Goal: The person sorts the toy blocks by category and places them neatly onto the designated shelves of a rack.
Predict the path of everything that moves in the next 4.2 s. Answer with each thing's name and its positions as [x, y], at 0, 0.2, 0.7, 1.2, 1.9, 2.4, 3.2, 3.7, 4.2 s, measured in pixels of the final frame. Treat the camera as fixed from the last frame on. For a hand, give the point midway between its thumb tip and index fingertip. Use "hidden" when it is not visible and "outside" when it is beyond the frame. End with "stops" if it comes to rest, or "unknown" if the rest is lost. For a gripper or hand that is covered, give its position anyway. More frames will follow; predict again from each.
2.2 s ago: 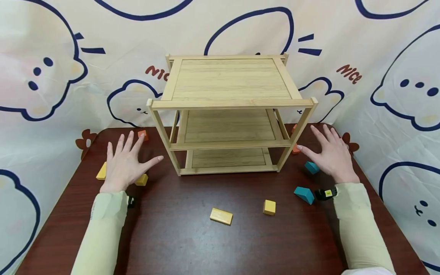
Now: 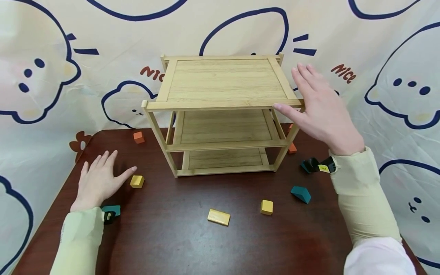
yellow rectangular block: [100, 172] [100, 172] [100, 172] [100, 172] [100, 172] [100, 172] [100, 170] [105, 165] [111, 162]
right hand: [282, 88] [278, 88] [271, 91] [271, 92] unknown

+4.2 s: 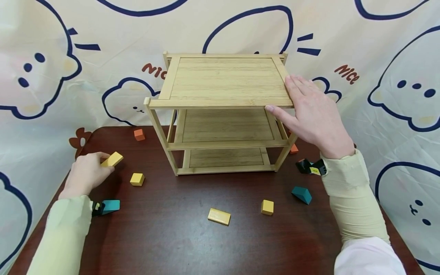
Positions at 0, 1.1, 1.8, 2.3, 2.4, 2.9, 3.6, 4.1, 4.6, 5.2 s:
yellow rectangular block: [112, 160] [124, 160] [134, 160] [138, 158] [139, 158] [142, 158] [146, 158] [152, 158] [160, 157] [172, 138]
left hand: [106, 163] [122, 159] [133, 159] [139, 158] [140, 158] [143, 158] [148, 158] [154, 158] [162, 156] [174, 138]

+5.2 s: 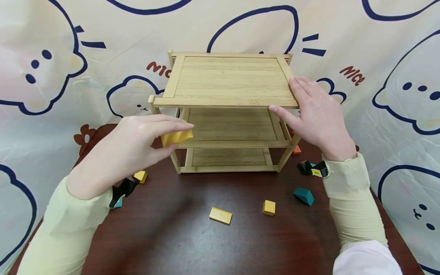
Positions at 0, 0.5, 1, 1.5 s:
yellow rectangular block: [177, 137] [186, 108] [186, 84] [192, 75]
left hand: [178, 136] [188, 108] [191, 83] [192, 77]

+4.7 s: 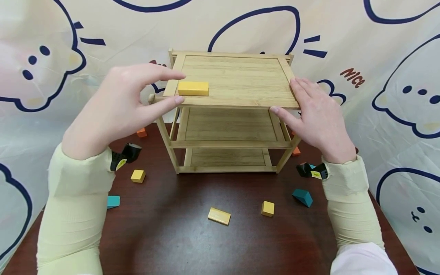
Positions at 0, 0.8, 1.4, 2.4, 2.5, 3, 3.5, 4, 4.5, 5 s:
left hand: [178, 90] [136, 103] [119, 120] [115, 165] [114, 167] [114, 182] [114, 199] [110, 202] [106, 201] [110, 198]

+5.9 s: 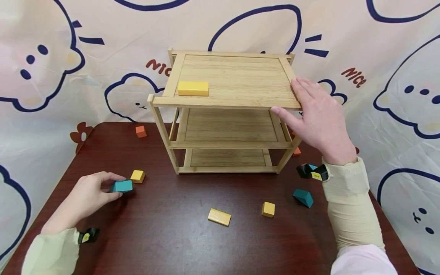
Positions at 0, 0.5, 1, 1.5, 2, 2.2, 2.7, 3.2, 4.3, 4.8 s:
teal triangular block: [122, 186] [127, 183] [131, 180] [138, 178] [145, 175] [148, 174] [154, 172] [162, 169] [178, 164] [185, 162]
left hand: [119, 187] [123, 182] [128, 180] [136, 178] [143, 175] [146, 174] [152, 173] [160, 170] [176, 164] [184, 164]

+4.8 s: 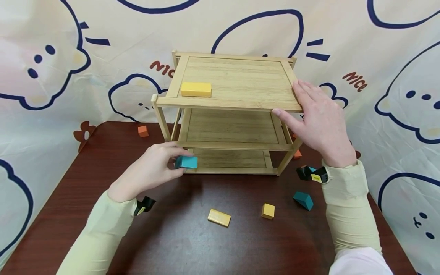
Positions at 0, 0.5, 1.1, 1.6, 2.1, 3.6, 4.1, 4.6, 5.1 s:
teal triangular block: [187, 162] [192, 160] [196, 155] [199, 150] [200, 144] [205, 132] stops
left hand: [185, 164] [191, 161] [194, 156] [197, 151] [198, 145] [205, 134] [204, 133] [205, 133] [208, 130]

